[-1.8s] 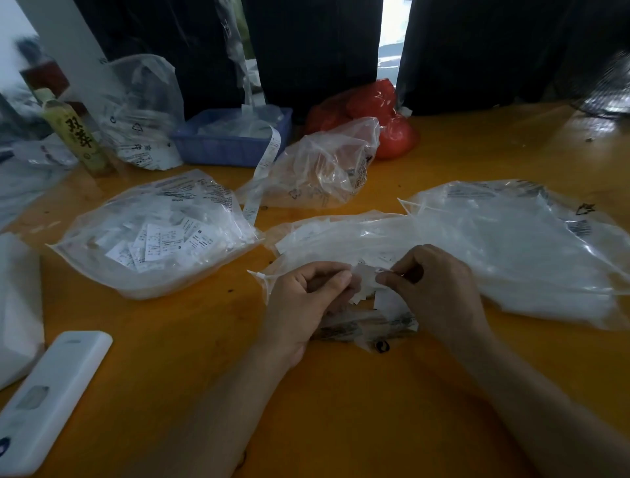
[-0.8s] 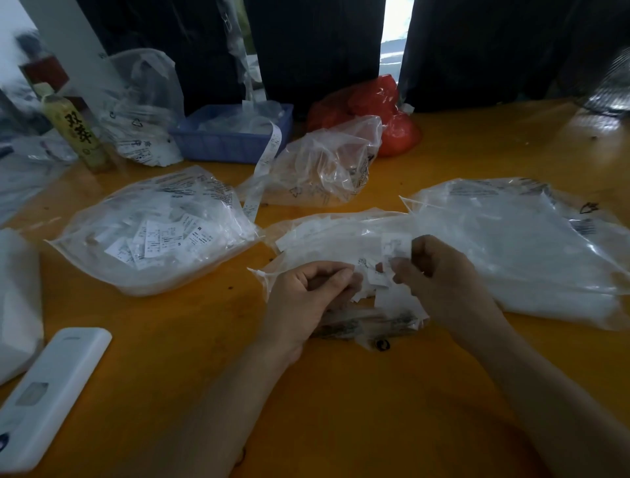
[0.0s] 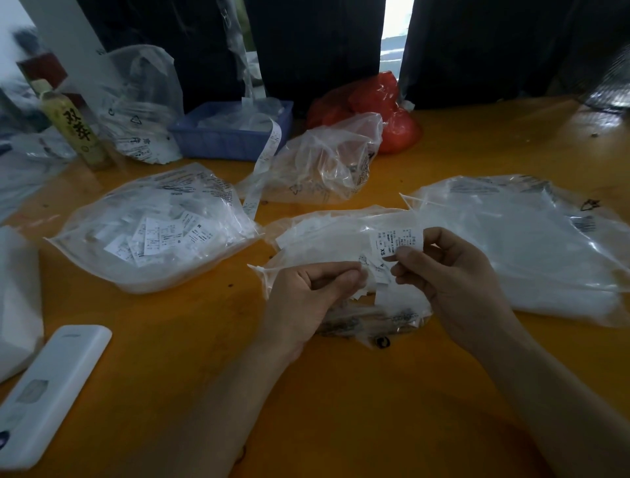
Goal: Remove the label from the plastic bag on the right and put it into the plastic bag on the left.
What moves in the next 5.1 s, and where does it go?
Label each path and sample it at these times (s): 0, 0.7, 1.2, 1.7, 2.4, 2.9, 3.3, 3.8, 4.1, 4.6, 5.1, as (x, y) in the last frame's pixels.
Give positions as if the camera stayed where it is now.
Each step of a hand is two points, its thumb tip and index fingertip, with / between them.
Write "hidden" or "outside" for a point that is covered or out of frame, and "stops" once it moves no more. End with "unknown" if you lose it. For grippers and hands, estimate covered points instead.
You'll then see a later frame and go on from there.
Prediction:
white printed label: (397, 242) (383, 247) (375, 260) (373, 264) (376, 268) (371, 271) (378, 266) (383, 259) (406, 253) (391, 262) (376, 269)
left hand: (361, 273)/(360, 260) (355, 273)/(353, 265) (363, 284)/(356, 268) (365, 284)/(358, 262) (366, 284)/(356, 261) (358, 280)/(352, 262) (355, 276)/(347, 260) (357, 269)/(350, 259) (350, 262)/(348, 253) (361, 264)/(355, 253) (342, 265)/(344, 255)
right hand: (405, 251)/(401, 249) (398, 249)/(387, 258) (389, 261)/(388, 271) (390, 261)/(389, 267) (393, 258)/(391, 256) (387, 269)/(389, 274) (389, 264)/(401, 280) (393, 257)/(400, 274) (404, 257)/(423, 242) (369, 273)/(366, 282) (388, 258)/(374, 251)

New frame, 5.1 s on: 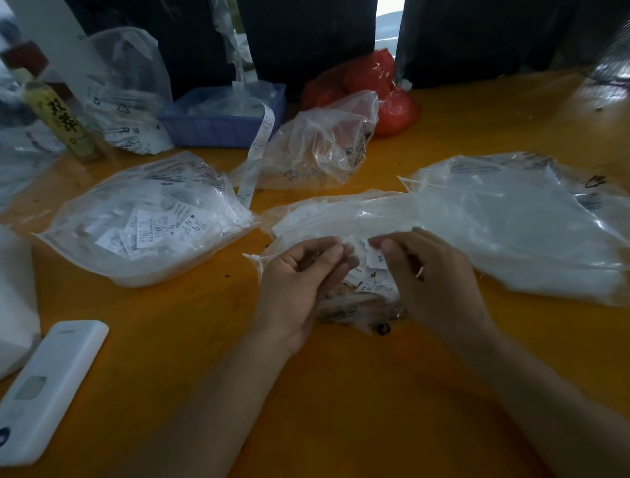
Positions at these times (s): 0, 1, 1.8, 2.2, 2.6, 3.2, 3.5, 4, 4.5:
white printed label: (374, 254) (376, 253) (353, 254) (357, 249) (287, 238) (183, 221) (132, 212) stops
small clear pouch: (351, 253) (358, 259) (350, 257) (355, 250) (285, 238) (182, 221) (132, 212) stops
left hand: (339, 251)/(341, 241) (350, 252)/(356, 250) (348, 254)/(351, 248) (341, 254)/(337, 238) (181, 208)/(186, 191) (175, 210)/(164, 205) (302, 225)/(309, 233) (340, 252)/(340, 262) (341, 253)/(342, 262)
right hand: (386, 242)/(372, 236) (385, 247)/(380, 242) (363, 261)/(363, 260) (384, 252)/(386, 251) (397, 243)/(396, 240) (384, 254)/(376, 248) (403, 234)/(405, 232) (523, 230)/(505, 228) (494, 177)/(497, 187)

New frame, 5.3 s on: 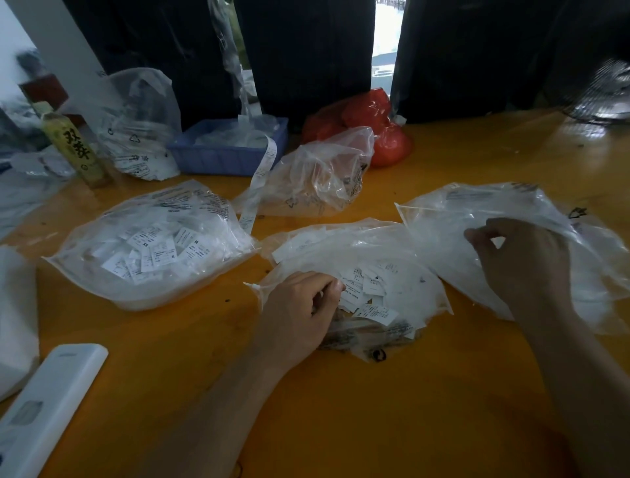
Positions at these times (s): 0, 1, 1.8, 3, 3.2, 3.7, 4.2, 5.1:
white printed label: (376, 314) (376, 314) hidden (389, 266) (387, 269) (374, 280) (366, 288) (360, 287)
small clear pouch: hidden (356, 282) (327, 278) (339, 286) (346, 288) (352, 288) (359, 291) (358, 288)
left hand: (339, 278)/(341, 288) (350, 279)/(347, 282) (326, 269)/(325, 264) (338, 274)/(343, 270) (348, 283)/(349, 275) (352, 287)/(352, 275) (351, 286)/(351, 276) (345, 284)/(343, 275)
right hand: (473, 225)/(475, 229) (372, 279)/(368, 281) (360, 323)/(360, 291) (392, 266)/(392, 260) (389, 267)/(388, 261) (379, 278)/(377, 269) (373, 279)/(375, 256) (380, 274)/(385, 272)

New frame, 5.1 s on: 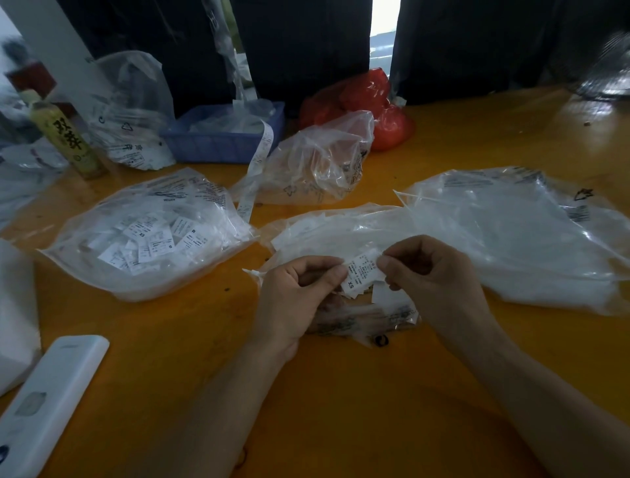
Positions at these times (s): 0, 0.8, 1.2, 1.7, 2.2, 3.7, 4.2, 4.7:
white printed label: (361, 272) (367, 274) (363, 287) (357, 289) (257, 225) (165, 241) stops
small clear pouch: (359, 274) (365, 275) (363, 287) (357, 289) (259, 223) (165, 241) stops
left hand: (345, 270)/(343, 261) (355, 278)/(342, 263) (370, 293)/(362, 278) (350, 279)/(353, 270) (233, 221)/(232, 211) (334, 258)/(331, 279) (334, 259)/(332, 282) (363, 269)/(363, 261)
right hand: (382, 259)/(387, 257) (383, 256)/(386, 263) (367, 271)/(372, 273) (361, 279)/(364, 286) (394, 244)/(389, 256) (505, 228)/(496, 215) (501, 203)/(493, 212) (383, 254)/(373, 264)

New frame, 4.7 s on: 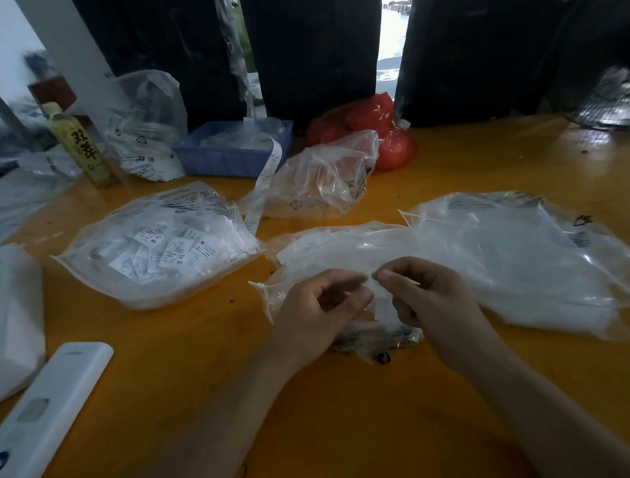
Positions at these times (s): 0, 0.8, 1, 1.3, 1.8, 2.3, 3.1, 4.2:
white printed label: hidden hidden hidden (377, 288) (412, 261) (382, 270) (378, 276) (374, 285)
small clear pouch: (370, 284) (329, 278) (332, 280) (333, 281) (343, 285) (343, 286) (358, 293) (360, 294)
left hand: (367, 286)/(367, 278) (333, 273)/(330, 267) (337, 279)/(336, 269) (334, 274)/(338, 270) (341, 282)/(344, 271) (337, 276)/(342, 271) (355, 290)/(356, 279) (355, 298)/(354, 283)
right hand: (387, 272)/(378, 282) (364, 296)/(368, 265) (375, 288)/(373, 281) (372, 287)/(381, 290) (406, 264)/(406, 256) (390, 282)/(395, 283) (390, 276)/(389, 266) (389, 283)/(381, 274)

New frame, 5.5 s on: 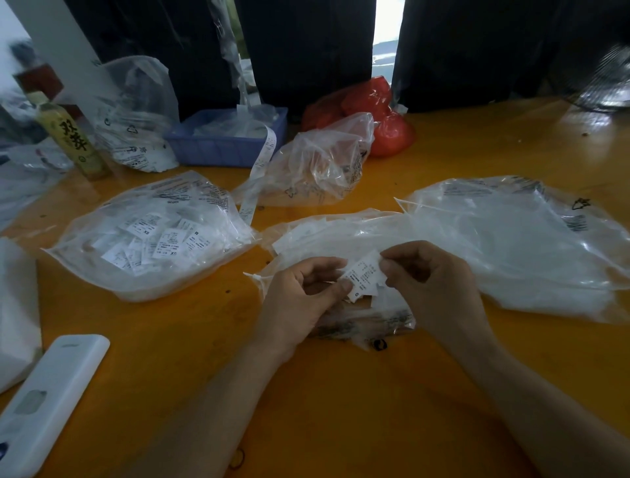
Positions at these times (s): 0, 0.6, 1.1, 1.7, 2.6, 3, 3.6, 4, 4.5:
white printed label: (361, 274) (221, 210) (195, 222) (161, 238) stops
small clear pouch: (360, 275) (221, 210) (195, 222) (161, 238) stops
small clear pouch: hidden hidden hidden hidden hidden (382, 243) (361, 279) stops
left hand: (352, 280)/(346, 258) (207, 226)/(212, 208) (172, 232)/(147, 224) (317, 238)/(329, 243) (319, 258)/(340, 269) (341, 259)/(355, 257) (346, 263)/(354, 268) (334, 263)/(347, 261) (355, 269)/(350, 256)
right hand: (380, 263)/(382, 258) (389, 257)/(389, 252) (489, 239)/(475, 216) (506, 260)/(490, 263) (481, 202)/(470, 203) (412, 236)/(394, 233) (372, 270)/(370, 279) (377, 265)/(374, 266) (363, 278)/(357, 271)

